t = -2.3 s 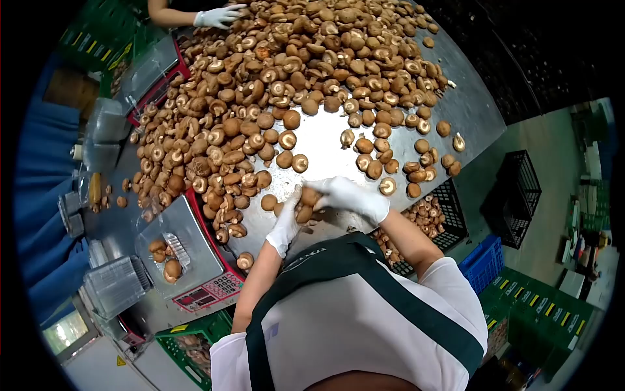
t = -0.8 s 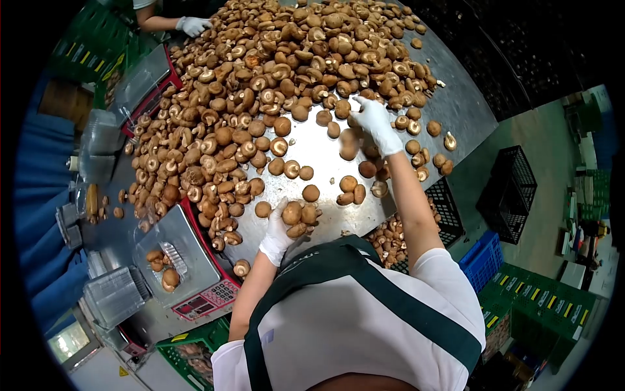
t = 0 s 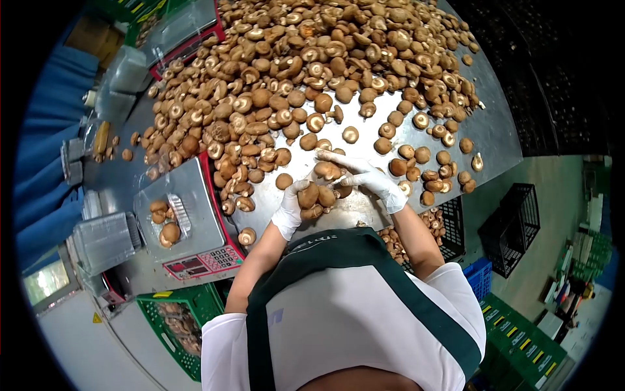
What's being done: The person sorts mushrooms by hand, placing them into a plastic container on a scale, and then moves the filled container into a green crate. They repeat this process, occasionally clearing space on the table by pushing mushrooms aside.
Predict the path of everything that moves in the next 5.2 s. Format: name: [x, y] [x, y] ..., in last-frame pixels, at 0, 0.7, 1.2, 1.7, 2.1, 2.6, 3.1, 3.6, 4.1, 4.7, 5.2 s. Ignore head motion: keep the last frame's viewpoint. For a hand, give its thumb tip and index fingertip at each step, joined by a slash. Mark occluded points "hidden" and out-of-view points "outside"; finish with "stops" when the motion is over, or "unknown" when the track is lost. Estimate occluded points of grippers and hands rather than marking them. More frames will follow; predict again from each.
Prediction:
handful of brown mushrooms: [315, 199] [155, 220] [160, 222] stops
brown mushroom: hidden hidden hidden hidden hidden hidden hidden hidden [279, 215] [260, 207] [267, 222]
large brown mushroom: hidden hidden hidden hidden hidden hidden hidden hidden [329, 176] [300, 202] [288, 193]
left hand: [302, 182]/[324, 164] [142, 222]/[126, 213] [164, 204]/[144, 198] [271, 149]/[258, 127] [280, 197]/[271, 184] [276, 152]/[265, 141] [238, 184]/[254, 175] [302, 230]/[293, 200] [267, 206]/[282, 189] [271, 203]/[263, 191] [280, 219]/[264, 191]
right hand: [343, 185]/[323, 155] [333, 184]/[319, 167] [306, 143]/[301, 133] [262, 114]/[260, 93] [305, 168]/[301, 147] [328, 176]/[328, 159] [317, 172]/[315, 155] [328, 156]/[325, 150] [339, 171]/[322, 173] [306, 211]/[297, 195] [299, 189]/[285, 189]

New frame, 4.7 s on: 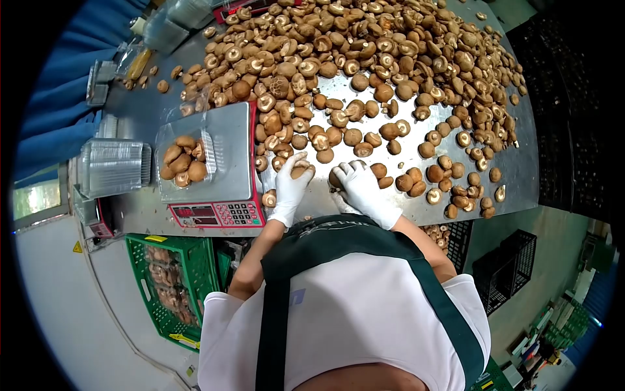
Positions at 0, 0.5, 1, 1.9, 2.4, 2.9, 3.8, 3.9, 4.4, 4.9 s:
clear plastic clamshell container: [186, 159] [186, 159] [186, 159] [186, 159] [186, 159] [184, 162] [203, 225] [199, 229] [183, 260] [173, 262]
brown mushroom: [299, 171] [309, 186] [261, 202] hidden hidden hidden hidden hidden hidden hidden
large brown mushroom: [338, 178] [339, 163] [289, 184] hidden hidden hidden hidden hidden hidden hidden
left hand: [311, 170]/[306, 156] [324, 186]/[314, 154] [275, 198]/[271, 176] [127, 175]/[128, 163] [150, 121]/[156, 117] [157, 182]/[155, 171] [181, 227]/[163, 220] [179, 231]/[161, 227] [166, 262]/[151, 263] [161, 264]/[145, 263]
right hand: [340, 189]/[337, 170] [355, 161]/[336, 159] [300, 189]/[294, 166] [224, 147]/[224, 128] [223, 145]/[224, 125] [211, 168]/[223, 154] [223, 195]/[211, 197] [217, 198]/[204, 203] [185, 224]/[174, 230] [175, 231]/[164, 236]

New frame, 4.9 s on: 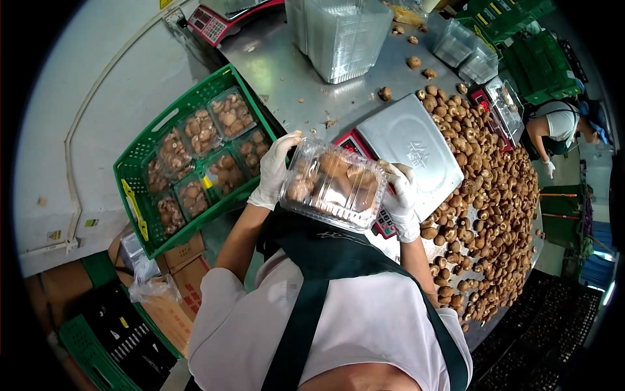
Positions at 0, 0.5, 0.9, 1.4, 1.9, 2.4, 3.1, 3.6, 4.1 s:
clear plastic clamshell container: [334, 185] [316, 179] [308, 180] [320, 153] [284, 158] [142, 178] [150, 169] hidden hidden
left hand: [310, 165]/[298, 139] [292, 156]/[287, 134] [286, 164]/[279, 139] [279, 172]/[264, 152] [263, 177]/[279, 166] [135, 187]/[136, 180] [216, 83]/[211, 74] [361, 28]/[367, 9] outside
right hand: [383, 179]/[387, 176] [366, 184]/[369, 184] [352, 189]/[358, 188] [336, 202]/[344, 194] [300, 203]/[302, 190] [293, 216]/[291, 206] [323, 223]/[321, 219] [357, 239]/[357, 233] [376, 243]/[376, 238]

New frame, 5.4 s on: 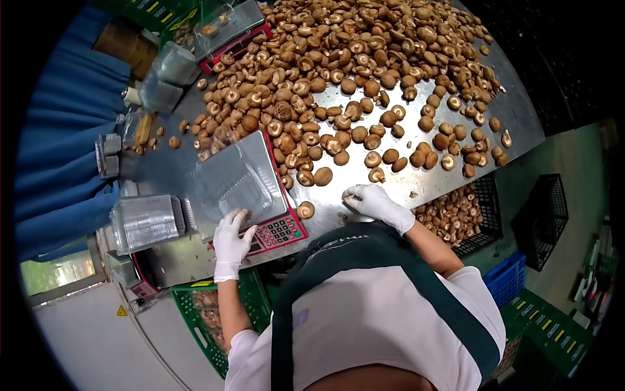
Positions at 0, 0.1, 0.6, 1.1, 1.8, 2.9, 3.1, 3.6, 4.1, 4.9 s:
handful of brown mushrooms: hidden hidden hidden [347, 169] [317, 177] [319, 195] [320, 192] [325, 178] [345, 163] [331, 176]
left hand: [248, 224]/[244, 213] [264, 218]/[256, 206] [320, 179]/[302, 166] [355, 174]/[350, 160] [296, 171]/[310, 163] [309, 181]/[315, 179] [313, 179]/[316, 175] [315, 163]/[318, 157] [342, 152]/[347, 149] [319, 165]/[327, 158]
right hand: [347, 201]/[346, 198] [349, 190]/[347, 187] [323, 141]/[328, 123] [390, 166]/[392, 153] [320, 143]/[315, 132] [317, 163]/[321, 149] [349, 172]/[352, 157] [337, 114]/[335, 101] [381, 101]/[384, 97] [410, 122]/[409, 116]

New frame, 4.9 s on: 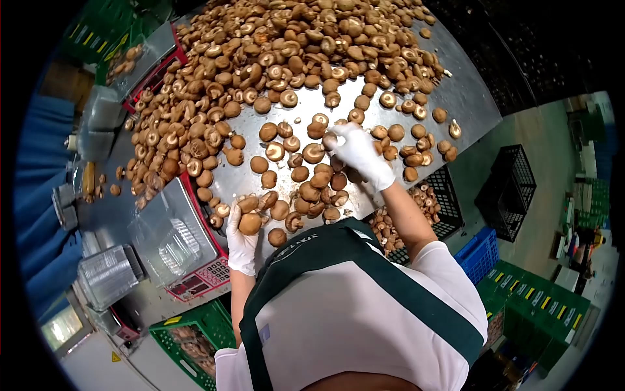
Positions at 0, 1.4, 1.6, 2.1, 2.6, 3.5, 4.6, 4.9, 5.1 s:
handful of brown mushrooms: [250, 215] [254, 213] [247, 212] [254, 212] [281, 215] [281, 214] [279, 212] stops
left hand: [236, 207]/[243, 197] [239, 201]/[249, 194] [231, 200]/[241, 192] [238, 200]/[248, 192] [261, 195]/[287, 192] [255, 203]/[281, 190] [250, 210]/[274, 190] [259, 197]/[283, 186] [257, 199]/[281, 187]
right hand: [328, 140]/[327, 132] [331, 175]/[331, 148] [342, 171]/[344, 153] [300, 186]/[295, 178] [302, 182]/[298, 187] [356, 108]/[355, 105] [346, 98]/[349, 91] [320, 97]/[334, 82] [321, 109]/[333, 104]

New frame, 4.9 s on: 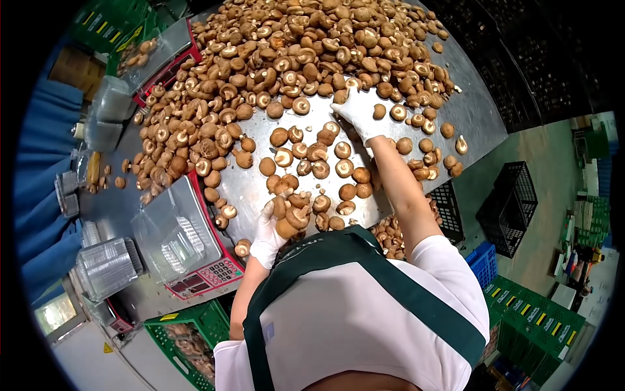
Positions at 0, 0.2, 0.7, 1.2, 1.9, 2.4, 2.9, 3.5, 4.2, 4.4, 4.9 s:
handful of brown mushrooms: [290, 213] [290, 214] [293, 225] [161, 244] [166, 253] stops
handful of brown mushrooms: hidden hidden hidden hidden hidden [269, 175] [244, 176] [248, 199] [252, 225] [248, 227] [237, 224]
left hand: [268, 201]/[291, 192] [266, 204]/[289, 193] [283, 208]/[299, 199] [167, 249]/[148, 233] [221, 150]/[192, 135] [280, 183]/[270, 168] [240, 182]/[236, 168] [226, 192]/[242, 186] [236, 213]/[247, 206] [231, 213]/[244, 206] [210, 216]/[236, 200]
right hand: [332, 106]/[347, 92] [333, 118]/[345, 114] [284, 213]/[276, 190] [309, 170]/[307, 157] [294, 114]/[302, 96] [326, 134]/[335, 118] [296, 154]/[300, 139] [243, 185]/[236, 166] [229, 184]/[226, 168] [211, 188]/[209, 171] [218, 199]/[221, 191]

